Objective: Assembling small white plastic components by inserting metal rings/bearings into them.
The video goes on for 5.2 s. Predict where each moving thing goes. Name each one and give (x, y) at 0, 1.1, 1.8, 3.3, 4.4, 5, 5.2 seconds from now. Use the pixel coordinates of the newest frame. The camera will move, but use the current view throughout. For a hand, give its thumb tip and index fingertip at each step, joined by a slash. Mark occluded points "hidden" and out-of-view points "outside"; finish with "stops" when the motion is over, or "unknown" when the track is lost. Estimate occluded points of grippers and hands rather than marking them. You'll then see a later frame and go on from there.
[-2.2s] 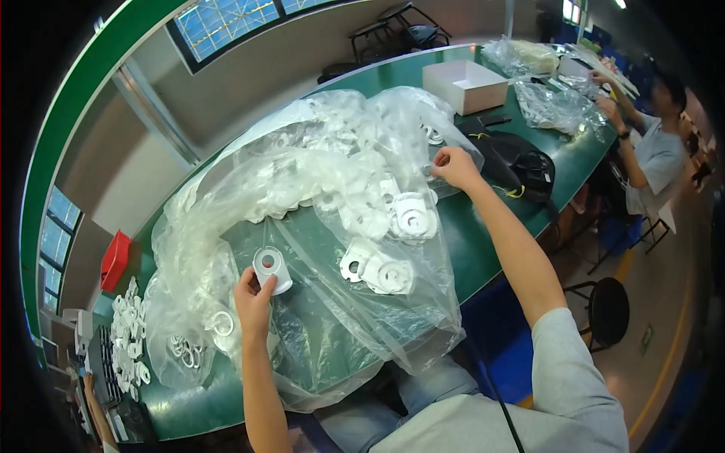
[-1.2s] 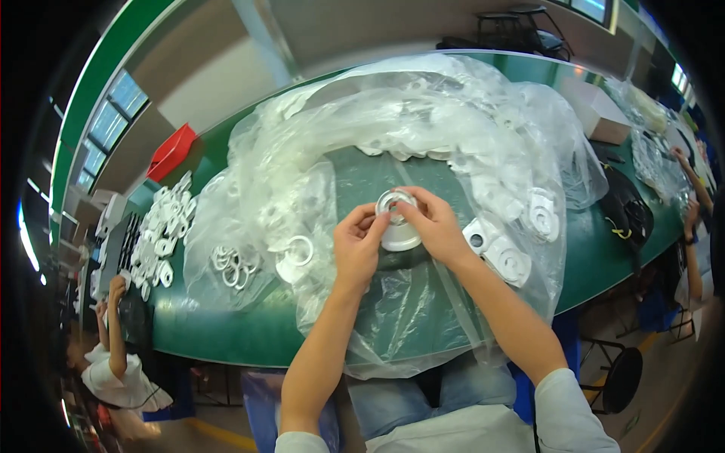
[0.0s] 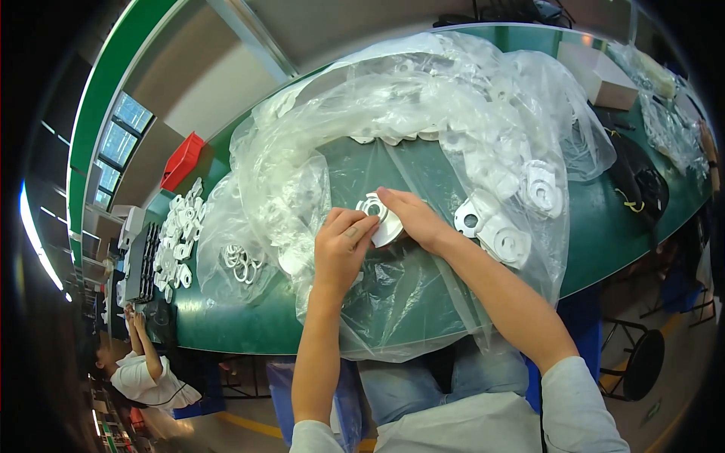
white plastic plate with round hole: (381, 220) (378, 213) (374, 217) (379, 233) (367, 228) hidden hidden
thin white split ring: (369, 210) (373, 201) (366, 207) (367, 225) (355, 223) hidden hidden
small ring insert: (374, 210) (374, 202) (368, 209) (371, 226) (359, 223) hidden hidden
left hand: (373, 226)/(376, 217) (352, 208)/(352, 194) (353, 213)/(355, 205) (369, 223)/(367, 212) (350, 243)/(345, 227) (229, 271)/(214, 256) (355, 233)/(354, 209)
right hand: (381, 186)/(373, 208) (376, 209)/(365, 194) (374, 212)/(363, 212) (378, 201)/(370, 231) (380, 220)/(369, 216) (365, 254)/(363, 247) (395, 299)/(391, 289)

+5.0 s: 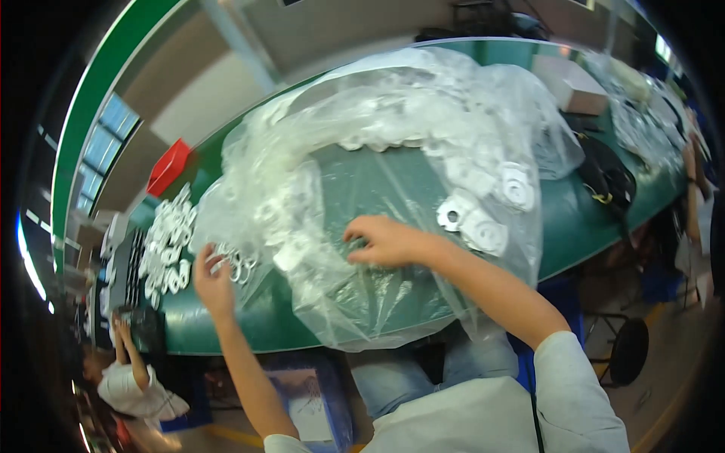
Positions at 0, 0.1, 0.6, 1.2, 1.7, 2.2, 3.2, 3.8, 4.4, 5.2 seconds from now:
white plastic plate with round hole: (454, 212) (454, 212) (446, 219) (383, 211) (387, 221) (374, 219) (368, 226) (365, 224) (365, 230) (366, 221)
thin white split ring: hidden hidden hidden hidden hidden hidden (224, 262) (330, 215) (350, 223) (359, 213)
small ring insert: hidden hidden hidden (551, 130) (380, 208) (362, 215) (359, 220) (357, 216) (353, 223) (359, 213)
left hand: (222, 270)/(206, 255) (350, 231)/(350, 207) (443, 235)/(439, 194) (359, 201)/(370, 214) (362, 203)/(380, 210) (357, 208)/(363, 203) (216, 257)/(220, 252) (326, 201)/(322, 189) (350, 213)/(347, 207) (333, 200)/(334, 194)
right hand: (360, 249)/(357, 244) (392, 289)/(387, 281) (546, 140)/(545, 134) (553, 124)/(555, 128) (399, 214)/(398, 206) (372, 223)/(369, 220) (364, 222)/(357, 219) (364, 223)/(354, 217) (372, 239)/(350, 219) (366, 222)/(353, 214)

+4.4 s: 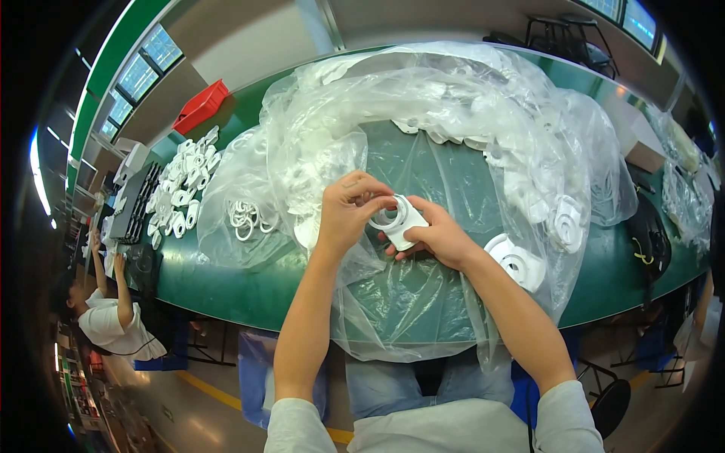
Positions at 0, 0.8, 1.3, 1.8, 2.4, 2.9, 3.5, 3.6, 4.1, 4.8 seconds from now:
white plastic plate with round hole: (402, 223) (405, 213) (408, 206) (413, 206) (411, 208) (410, 210) (409, 208) (410, 209) (407, 225) (404, 199)
thin white split ring: (387, 212) (400, 203) (403, 196) (408, 195) (405, 196) (405, 198) (405, 198) (406, 197) (400, 212) (404, 189)
small ring insert: (391, 212) (400, 203) (403, 196) (408, 195) (405, 197) (404, 199) (405, 199) (406, 198) (400, 214) (407, 189)
left hand: (391, 200)/(389, 193) (376, 182)/(378, 175) (379, 184)/(384, 180) (391, 194)/(396, 193) (389, 195)/(394, 194) (389, 194)/(393, 197) (387, 195)/(392, 192) (388, 195)/(393, 192) (392, 203)/(398, 194) (394, 200)/(392, 186)
right hand: (408, 235)/(389, 206) (405, 215)/(392, 202) (406, 210)/(397, 193) (407, 208)/(401, 194) (403, 211)/(398, 196) (408, 203)/(397, 200) (414, 197)/(397, 199) (417, 193)/(400, 199) (409, 200)/(398, 219) (416, 198)/(406, 191)

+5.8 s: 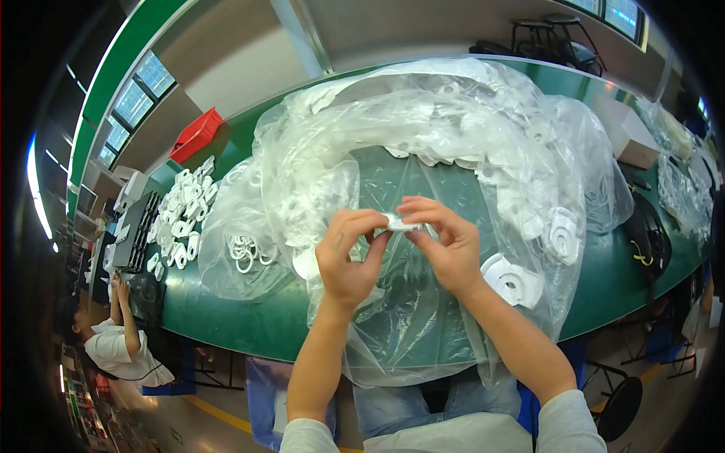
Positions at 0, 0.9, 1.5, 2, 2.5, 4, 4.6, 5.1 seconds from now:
white plastic plate with round hole: (399, 223) (404, 226) (408, 241) (412, 236) (415, 232) (409, 233) (358, 227) (178, 279)
thin white split ring: (397, 222) (403, 215) (398, 233) (407, 227) (409, 220) (402, 219) (347, 218) hidden
small ring insert: hidden (403, 215) (398, 233) (406, 231) (409, 220) (402, 219) (347, 218) hidden
left hand: (383, 235)/(381, 226) (397, 232)/(395, 210) (390, 225)/(392, 210) (396, 229)/(399, 219) (404, 231)/(399, 212) (384, 223)/(389, 210) (330, 222)/(335, 214) (168, 285)/(171, 283)
right hand: (412, 232)/(406, 219) (413, 232)/(404, 203) (415, 240)/(402, 222) (414, 227)/(410, 225) (423, 217)/(413, 212) (419, 215)/(405, 203) (409, 224)/(394, 216) (417, 229)/(408, 224)

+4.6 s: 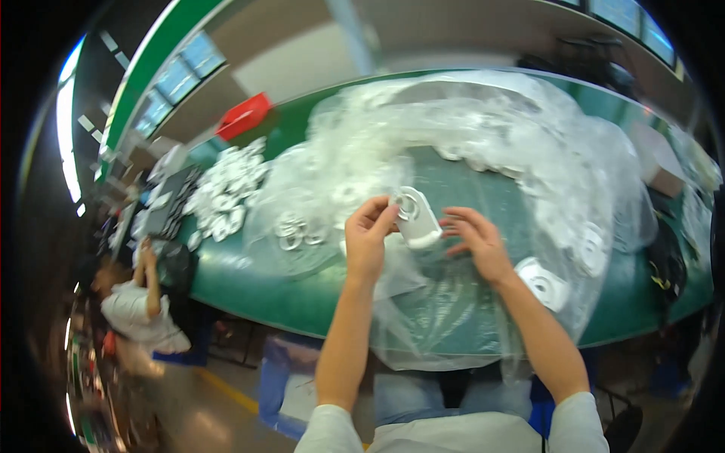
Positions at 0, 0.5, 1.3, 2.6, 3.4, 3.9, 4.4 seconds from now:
white plastic plate with round hole: (416, 217) (219, 247) hidden hidden hidden hidden hidden
white plastic plate with round hole: (542, 284) (542, 284) (542, 289) (449, 233) (444, 234) (451, 229) (446, 232)
left hand: (392, 209)/(395, 203) (208, 251)/(211, 250) (523, 302)/(540, 278) (431, 211)/(443, 214) (313, 237)/(311, 231) (302, 243)/(303, 236) (285, 216)/(287, 220)
right hand: (462, 221)/(448, 213) (466, 227)/(458, 222) (625, 246)/(619, 241) (457, 206)/(454, 202) (455, 214)/(446, 217) (456, 212)/(445, 213) (449, 216)/(438, 220)

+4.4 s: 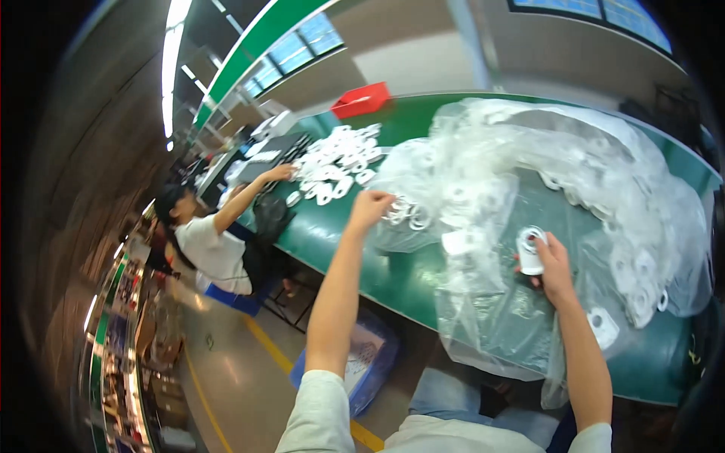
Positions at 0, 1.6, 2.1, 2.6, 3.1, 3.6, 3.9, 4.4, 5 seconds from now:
thin white split ring: (392, 208) (522, 227) (530, 234) stops
left hand: (392, 198)/(392, 202) (513, 242)/(522, 233) (516, 256)/(531, 247) (522, 260)/(534, 247) (521, 257)/(535, 244) (515, 238)/(514, 214) (518, 240)/(520, 220) (518, 236)/(521, 222) (511, 228)/(517, 219)

